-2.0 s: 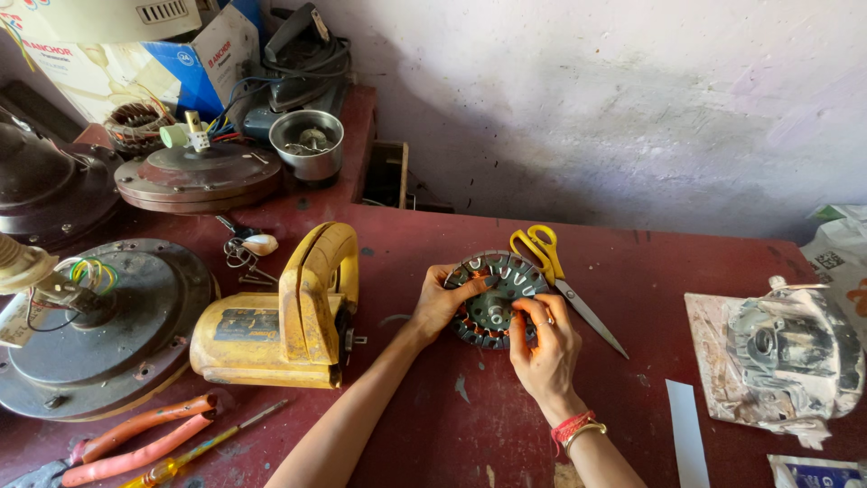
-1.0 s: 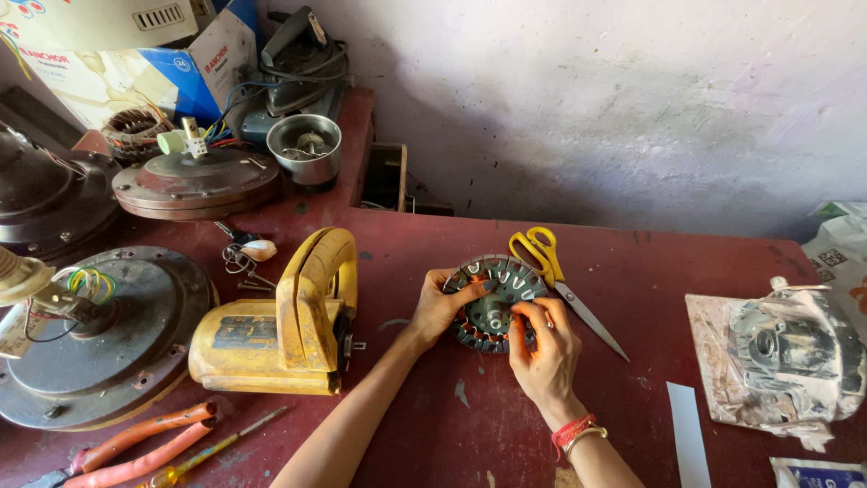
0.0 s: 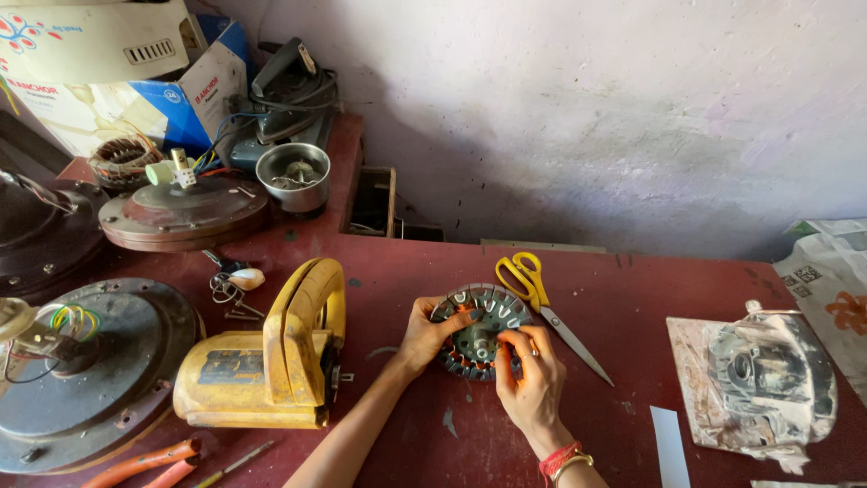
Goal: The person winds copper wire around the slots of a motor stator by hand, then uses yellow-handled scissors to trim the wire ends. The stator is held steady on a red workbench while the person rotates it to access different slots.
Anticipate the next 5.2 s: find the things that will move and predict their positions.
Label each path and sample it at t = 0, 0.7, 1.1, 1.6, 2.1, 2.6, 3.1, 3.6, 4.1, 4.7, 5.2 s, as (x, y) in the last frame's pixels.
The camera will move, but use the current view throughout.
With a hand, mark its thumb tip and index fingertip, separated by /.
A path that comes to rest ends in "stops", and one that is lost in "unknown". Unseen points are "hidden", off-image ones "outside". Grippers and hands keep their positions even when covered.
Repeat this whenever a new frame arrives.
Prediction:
thin copper wire: hidden hidden hidden hidden (488, 328) (613, 416) (598, 417) (585, 418) (572, 419) (580, 450) hidden
left hand: (474, 317)/(476, 316) (476, 315)/(478, 316) (477, 315)/(479, 311) (475, 316)/(477, 315) (474, 317)/(477, 317) (470, 316)/(474, 315) (474, 316)/(475, 316) (476, 320)/(478, 315) (478, 319)/(478, 320) (475, 320)/(474, 291) (473, 321)/(477, 303)
right hand: (501, 346)/(503, 336) (506, 345)/(507, 334) (506, 345)/(507, 336) (500, 348)/(500, 338) (502, 349)/(500, 337) (541, 308)/(546, 303) (510, 259)/(516, 257) (492, 278)/(495, 275) (465, 272)/(469, 264) (473, 276)/(479, 270) (466, 283)/(470, 275)

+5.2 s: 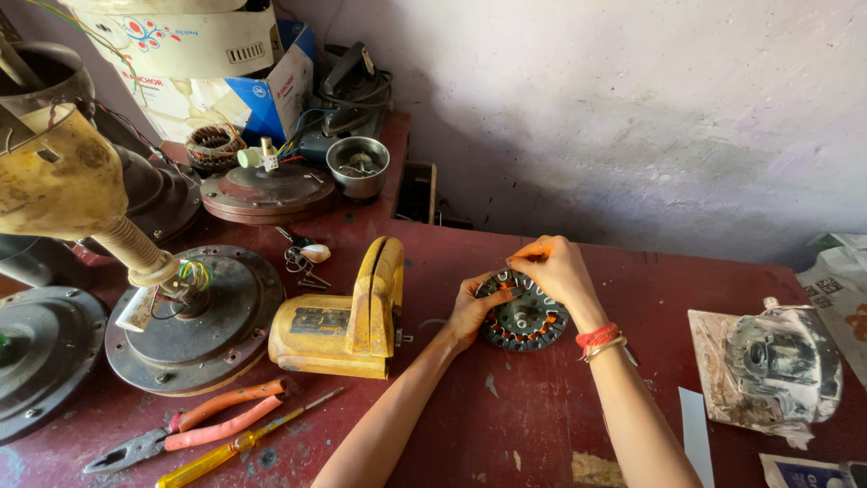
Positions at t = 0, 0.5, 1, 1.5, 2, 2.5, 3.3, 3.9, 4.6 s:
thin copper wire: hidden hidden hidden hidden hidden hidden (618, 419) (589, 374) (593, 377)
right hand: (512, 262)/(515, 256) (522, 262)/(523, 259) (521, 276)/(521, 271) (526, 293)/(526, 288) (539, 312)/(539, 305) (570, 292)/(575, 286) (540, 253)/(543, 251) (521, 262)/(528, 255) (513, 262)/(530, 267)

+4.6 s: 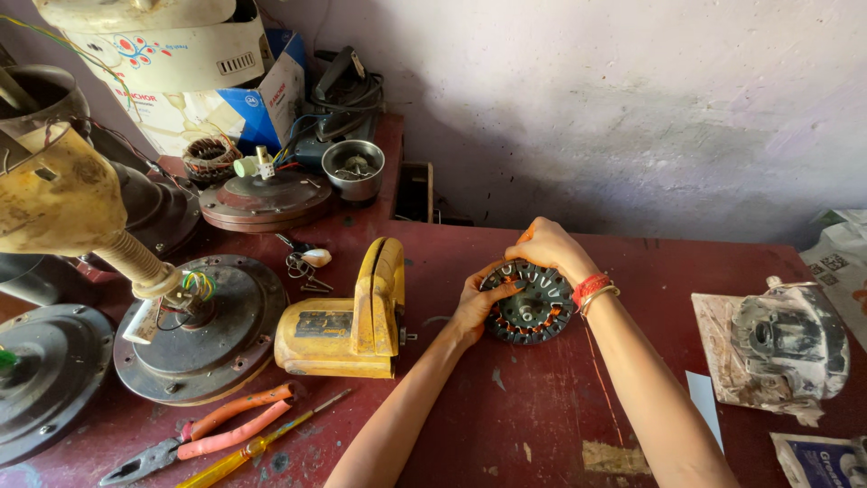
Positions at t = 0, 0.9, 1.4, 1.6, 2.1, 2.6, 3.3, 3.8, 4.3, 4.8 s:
thin copper wire: (597, 366) (597, 367) (601, 391) (603, 399) (603, 393) (603, 368) hidden hidden (628, 400) (617, 382)
left hand: (521, 287)/(518, 265) (519, 288)/(514, 253) (520, 292)/(508, 248) (519, 292)/(514, 259) (518, 292)/(519, 290) (518, 290)/(522, 289) (522, 293)/(523, 289) (520, 294)/(524, 274) stops
right hand: (512, 256)/(529, 260) (514, 245)/(515, 261) (523, 254)/(516, 252) (526, 257)/(520, 256) (526, 254)/(520, 253) (531, 255)/(523, 244) (545, 270)/(538, 265) (546, 307)/(544, 298) (562, 254)/(563, 249) (554, 248)/(553, 243)

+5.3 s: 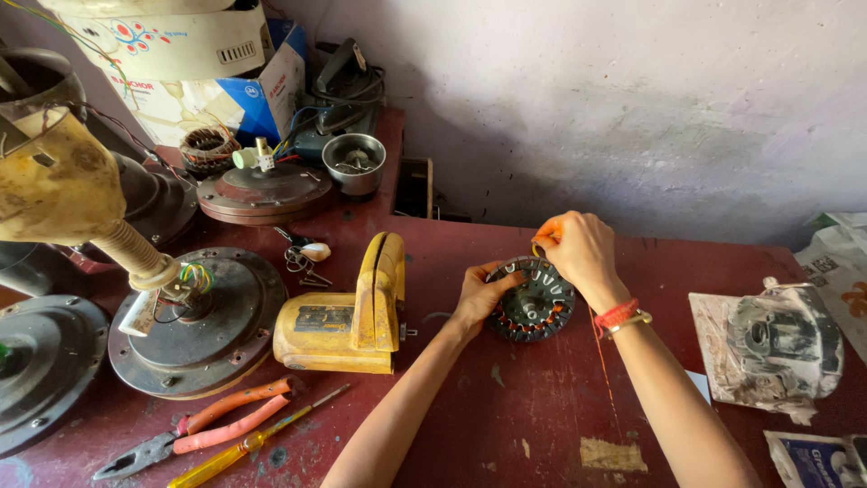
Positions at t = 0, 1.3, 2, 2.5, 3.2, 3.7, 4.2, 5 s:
thin copper wire: (603, 363) (582, 349) (599, 388) (611, 423) hidden hidden (631, 297) (593, 342)
right hand: (538, 237)/(540, 236) (525, 253)/(523, 237) (526, 256)/(526, 253) (538, 286)/(534, 278) (554, 354)/(550, 355) (668, 285)/(610, 277) (625, 208)/(606, 206) (555, 206)/(547, 206)

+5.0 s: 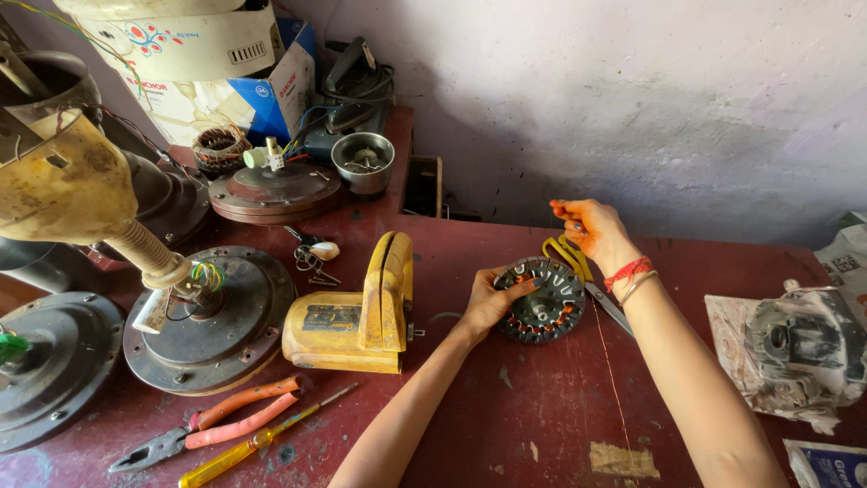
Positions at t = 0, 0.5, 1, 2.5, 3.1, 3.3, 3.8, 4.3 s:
thin copper wire: (604, 346) (614, 345) (610, 361) (621, 364) (605, 370) (613, 387) (653, 395) (578, 318)
right hand: (566, 207)/(558, 206) (586, 191)/(579, 190) (569, 211)/(562, 213) (552, 235)/(551, 242) (538, 275)/(539, 270) (545, 299)/(544, 293) (581, 314)/(572, 307) (597, 329)/(603, 352)

